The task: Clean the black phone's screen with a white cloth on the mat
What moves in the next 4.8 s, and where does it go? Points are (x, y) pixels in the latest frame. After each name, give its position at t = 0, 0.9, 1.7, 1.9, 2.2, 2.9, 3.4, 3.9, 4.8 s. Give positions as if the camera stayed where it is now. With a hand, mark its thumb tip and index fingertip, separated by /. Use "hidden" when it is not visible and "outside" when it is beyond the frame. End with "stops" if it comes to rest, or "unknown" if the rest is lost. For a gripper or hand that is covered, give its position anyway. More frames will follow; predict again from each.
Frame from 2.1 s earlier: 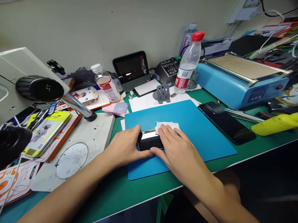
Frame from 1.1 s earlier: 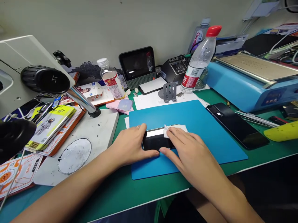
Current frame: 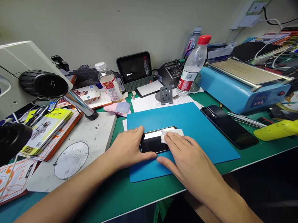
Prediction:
white cleaning cloth: (172, 135) (163, 132) (180, 141) (184, 137) (167, 129) (161, 145) (169, 131) (154, 148) (151, 144)
left hand: (156, 152)/(141, 139) (156, 152)/(140, 141) (155, 152)/(140, 141) (155, 152)/(141, 141) (149, 138)/(140, 139) (135, 129)/(137, 132) (132, 126)/(139, 128) (134, 127)/(140, 131) (136, 128)/(140, 134)
right hand: (158, 154)/(163, 136) (146, 159)/(153, 135) (169, 172)/(171, 143) (169, 163)/(172, 136) (144, 160)/(157, 128) (154, 183)/(151, 151) (146, 164)/(159, 132) (139, 192)/(145, 151) (154, 168)/(142, 153)

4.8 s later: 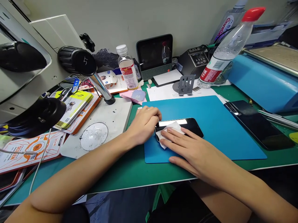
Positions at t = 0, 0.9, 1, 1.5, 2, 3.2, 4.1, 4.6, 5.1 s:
white cleaning cloth: (169, 133) (170, 132) (169, 132) (168, 132) (170, 133) (162, 125) (193, 139) (196, 136) (195, 131)
left hand: (156, 116)/(159, 122) (156, 115)/(159, 123) (156, 116)/(159, 122) (156, 115)/(159, 123) (156, 115)/(159, 122) (153, 108)/(157, 106) (168, 131)/(167, 125) (174, 145)/(169, 126) (172, 145)/(171, 125)
right hand: (171, 156)/(159, 141) (171, 161)/(161, 141) (168, 161)/(160, 141) (168, 160)/(160, 141) (170, 162)/(160, 142) (153, 156)/(155, 130) (177, 161)/(181, 138) (172, 155)/(184, 131) (175, 153)/(183, 129)

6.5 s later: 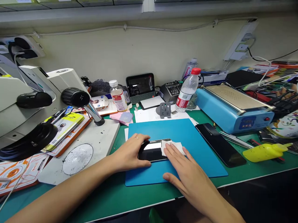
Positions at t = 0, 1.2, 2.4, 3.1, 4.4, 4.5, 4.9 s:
black smartphone: (156, 151) (156, 142) (154, 145) (151, 146) (151, 146) (157, 142) (153, 147)
white cleaning cloth: (172, 148) (165, 145) (149, 149) (149, 148) (152, 149) (146, 148) (151, 146)
left hand: (150, 164)/(150, 140) (146, 154)/(143, 141) (146, 162)/(139, 147) (150, 164)/(139, 146) stops
right hand: (161, 174)/(161, 149) (168, 169)/(156, 147) (153, 164)/(149, 153) (152, 170)/(149, 153) (156, 172)/(152, 155) (157, 175)/(146, 154) (154, 170)/(147, 152)

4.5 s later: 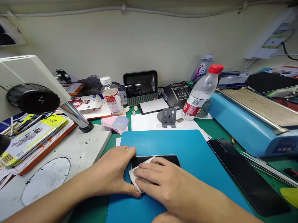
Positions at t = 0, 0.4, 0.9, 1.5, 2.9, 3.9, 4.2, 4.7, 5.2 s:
black smartphone: (156, 166) (149, 172) (152, 169) (148, 172) (154, 171) (152, 176) (151, 174) (154, 172) (142, 174)
white cleaning cloth: (140, 174) (147, 171) (141, 174) (141, 173) (175, 174) (163, 179) (169, 171) stops
left hand: (142, 195)/(132, 166) (142, 196)/(131, 167) (144, 195)/(131, 166) (142, 195)/(130, 166) (141, 195)/(130, 165) (139, 202)/(129, 165) (141, 197)/(132, 163) (140, 185)/(136, 154) (137, 198)/(139, 147)
right hand: outside/(139, 184) (148, 218)/(140, 180) (147, 215)/(140, 180) (146, 210)/(140, 180) (178, 218)/(166, 171) (144, 222)/(156, 168) (156, 203)/(161, 163) (160, 194)/(166, 152) (141, 195)/(142, 153)

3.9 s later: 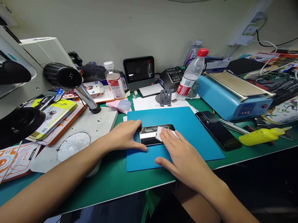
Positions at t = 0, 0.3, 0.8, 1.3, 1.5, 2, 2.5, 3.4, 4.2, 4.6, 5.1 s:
black smartphone: (156, 135) (155, 135) (158, 131) (151, 129) (153, 131) (148, 131) (147, 131) stops
left hand: (149, 150)/(138, 132) (150, 147)/(140, 131) (149, 141)/(143, 123) (150, 141)/(149, 110) (150, 146)/(151, 112) (150, 151)/(150, 112) (150, 147)/(150, 113) (148, 145)/(149, 111) stops
right hand: (154, 158)/(158, 131) (161, 150)/(162, 127) (164, 142)/(166, 118) (152, 142)/(149, 118) (155, 130)/(153, 108) (146, 136)/(138, 113) (146, 135)/(137, 118) (145, 133)/(139, 119) (145, 133)/(138, 118) (146, 134)/(137, 115) (146, 133)/(135, 112)

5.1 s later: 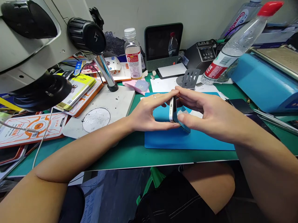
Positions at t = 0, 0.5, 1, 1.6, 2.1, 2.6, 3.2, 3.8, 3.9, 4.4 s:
black smartphone: (175, 111) (173, 110) (174, 110) (175, 109) (178, 111) (183, 118) (183, 125) stops
white cleaning cloth: (196, 114) (196, 114) (196, 114) (196, 114) (196, 114) (196, 114) (196, 114) (196, 114) (210, 117) (218, 116)
clear glass screen protector: (181, 115) (181, 114) (181, 113) (182, 113) (192, 112) (269, 68) (190, 99) (192, 103) stops
left hand: (176, 127)/(185, 91) (175, 123)/(184, 90) (173, 120)/(181, 91) (176, 122)/(182, 91) (177, 123)/(182, 91) (175, 126)/(177, 97) (169, 135)/(175, 117) (169, 138)/(175, 117) stops
right hand: (176, 115)/(165, 90) (174, 113)/(165, 96) (173, 114)/(165, 100) (176, 113)/(170, 95) (181, 113)/(178, 93) (292, 61)/(282, 39) (213, 90)/(206, 82) (208, 116)/(200, 111) (209, 115)/(206, 106) (217, 114)/(213, 116)

